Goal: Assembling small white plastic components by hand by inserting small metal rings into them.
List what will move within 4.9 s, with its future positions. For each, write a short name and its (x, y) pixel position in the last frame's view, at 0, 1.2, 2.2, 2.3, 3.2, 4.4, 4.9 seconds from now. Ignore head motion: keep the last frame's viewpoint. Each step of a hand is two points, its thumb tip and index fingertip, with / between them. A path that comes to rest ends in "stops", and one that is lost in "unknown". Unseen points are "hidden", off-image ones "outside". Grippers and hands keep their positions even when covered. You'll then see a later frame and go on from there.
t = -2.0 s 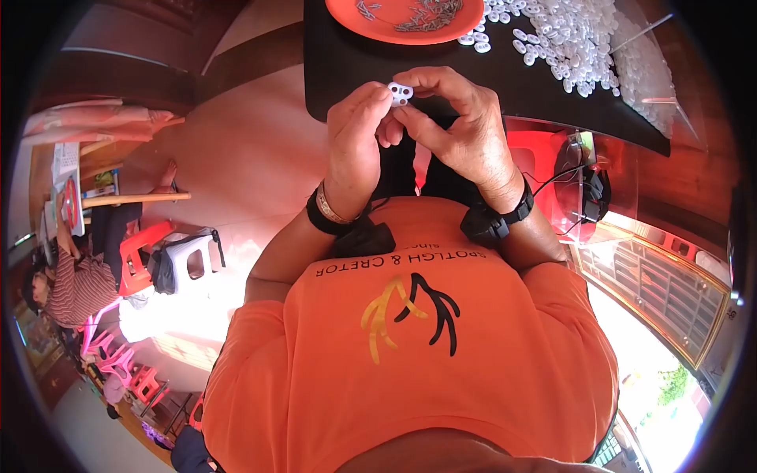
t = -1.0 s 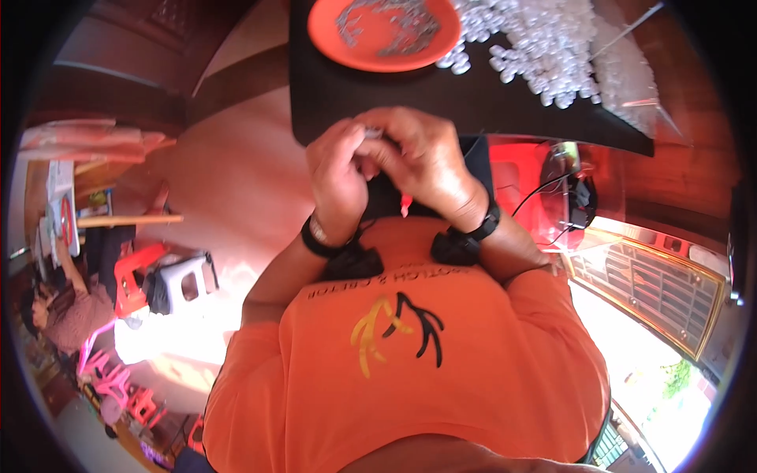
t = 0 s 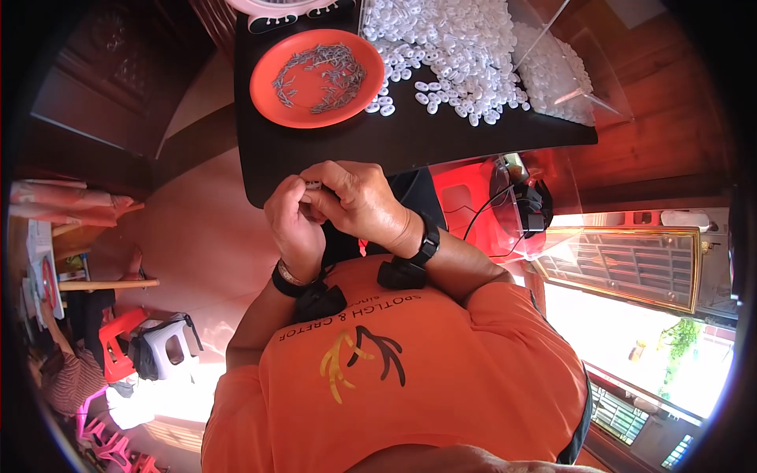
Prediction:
white oval plastic piece: hidden hidden hidden hidden (328, 171) (319, 176) (304, 158)
left hand: (292, 180)/(308, 202) (297, 168)/(320, 181) (303, 168)/(325, 181) (308, 168)/(327, 181) (324, 176)/(325, 185) (310, 176)/(328, 189) (302, 158)/(310, 176)
right hand: (308, 192)/(309, 179) (452, 65)/(449, 63) (439, 71)/(442, 70) (425, 76)/(428, 78) (346, 171)/(341, 162) (331, 183)/(332, 176) (331, 128)/(328, 122)

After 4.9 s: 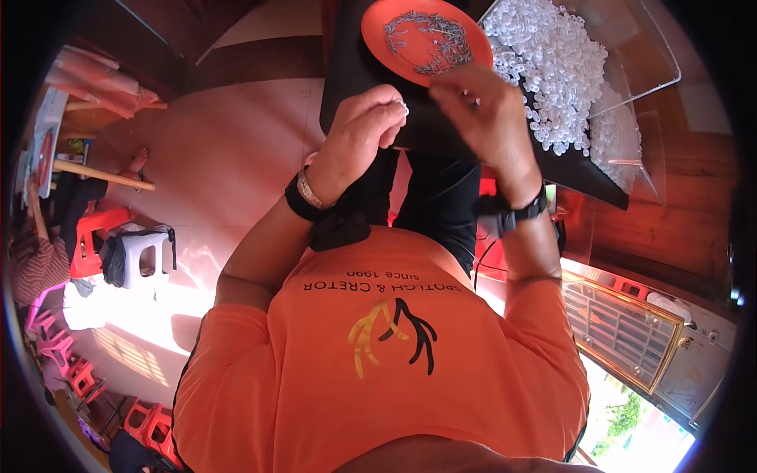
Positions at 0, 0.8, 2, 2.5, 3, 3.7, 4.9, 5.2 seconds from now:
white oval plastic piece: (402, 108) (402, 95) (417, 135) (414, 138) (414, 141) hidden (420, 137) (417, 140)
left hand: (402, 106)/(398, 127) (400, 94)/(402, 113) (418, 139)/(412, 154) (412, 143)/(406, 158) (412, 147)/(404, 158) (415, 154)/(407, 163) (421, 140)/(413, 156) (417, 143)/(410, 158)
right hand: (439, 93)/(439, 86) (438, 46)/(439, 42) (429, 122)/(423, 132) (424, 128)/(422, 136) (423, 131)/(421, 139) (422, 147)/(428, 153) (456, 123)/(444, 110) (446, 132)/(433, 116)

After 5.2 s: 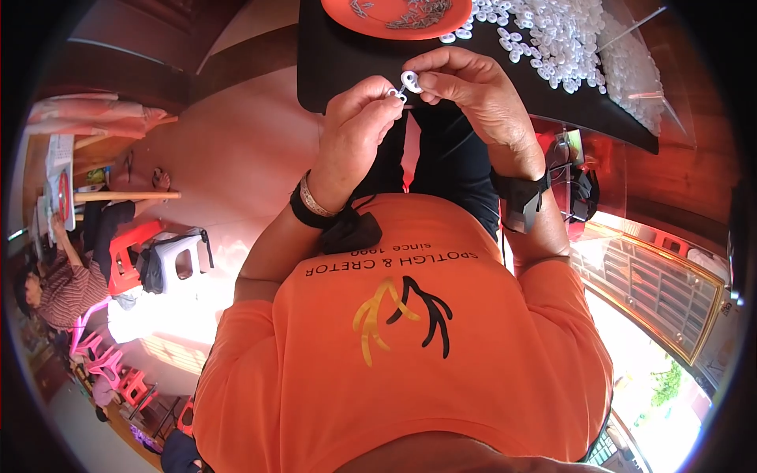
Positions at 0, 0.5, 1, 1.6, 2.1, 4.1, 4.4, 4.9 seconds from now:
white oval plastic piece: (410, 82) (403, 88) (393, 84) (396, 93) (395, 97) hidden hidden hidden
left hand: (397, 99)/(393, 117) (396, 105)/(396, 119) (387, 92)/(402, 103) (383, 92)/(403, 104) (377, 93)/(401, 107) (380, 106)/(395, 125) (370, 107)/(386, 126) (372, 105)/(389, 125)
right hand: (424, 80)/(408, 68) (415, 88)/(402, 76) (398, 108)/(393, 74) (398, 111)/(395, 86) (390, 114)/(390, 89) (596, 15)/(600, 6) (538, 30)/(537, 28) (538, 37)/(535, 35)

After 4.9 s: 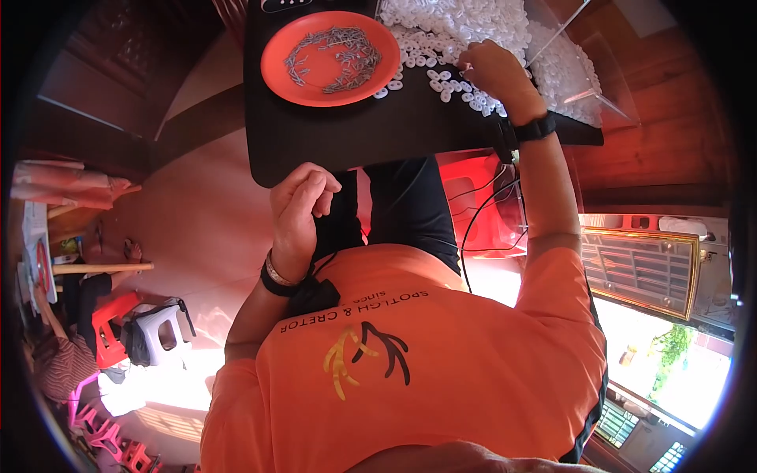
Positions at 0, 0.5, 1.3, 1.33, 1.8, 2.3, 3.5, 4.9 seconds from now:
left hand: (318, 174)/(336, 190) (328, 169)/(342, 183) (315, 150)/(321, 164) (314, 148)/(321, 163) (316, 148)/(318, 168) unknown
right hand: (468, 67)/(465, 65) (440, 65)/(445, 60) (341, 83)/(336, 73) (340, 71)/(335, 62) (342, 55)/(328, 54) (351, 45)/(348, 41) (340, 57)/(336, 55) (353, 121)/(349, 123)

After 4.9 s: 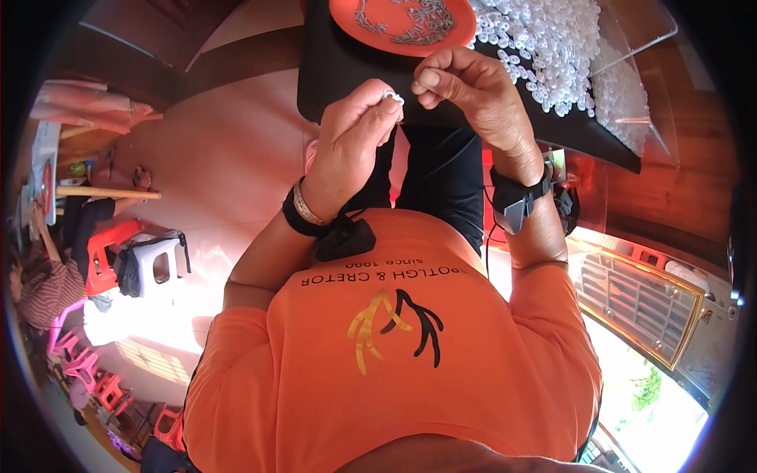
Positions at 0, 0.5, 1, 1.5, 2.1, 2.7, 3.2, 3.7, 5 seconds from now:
white oval plastic piece: (394, 97) (404, 110) (402, 113) (400, 117) (405, 119) (406, 113) (388, 115) hidden (393, 131)
small metal pin: hidden (411, 107) (409, 110) (408, 112) (413, 115) (412, 107) (395, 108) hidden hidden
white oval plastic piece: hidden hidden hidden hidden hidden (417, 95) (408, 103) (403, 104) (396, 124)
left hand: (398, 100)/(396, 119) (406, 115)/(403, 128) (406, 125)/(393, 142) (401, 117)/(395, 139) (406, 121)/(400, 144) (403, 115)/(407, 136) (385, 114)/(389, 134) unknown
right hand: (426, 73)/(419, 75) (416, 99)/(416, 108) (412, 113)/(418, 116) (509, 62)/(514, 60) (494, 48)/(498, 50) (432, 91)/(424, 80) (421, 106)/(414, 97) (417, 109)/(412, 95) (395, 142)/(400, 119)

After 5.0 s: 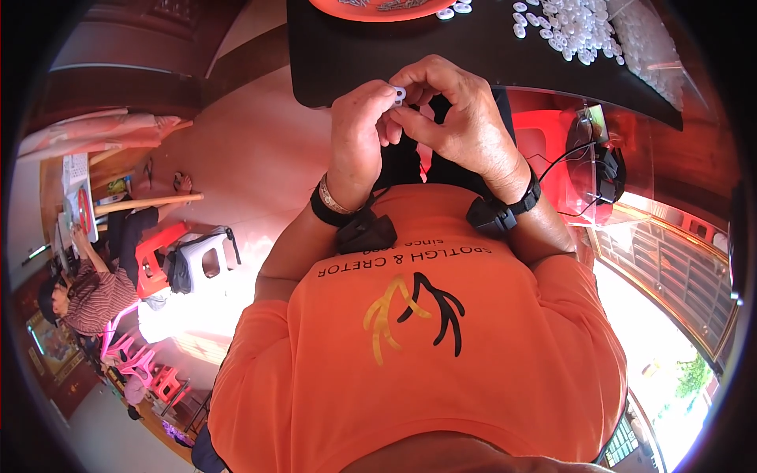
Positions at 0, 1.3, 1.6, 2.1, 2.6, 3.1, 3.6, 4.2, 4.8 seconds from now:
white oval plastic piece: hidden hidden hidden hidden hidden hidden hidden (404, 97) (384, 85)
left hand: (384, 87)/(404, 110) (381, 87)/(407, 118) (394, 89)/(415, 117) (391, 93)/(409, 119) (389, 94)/(408, 118) (391, 94)/(408, 118) (395, 94)/(412, 118) (389, 81)/(412, 103) (376, 83)/(386, 99)

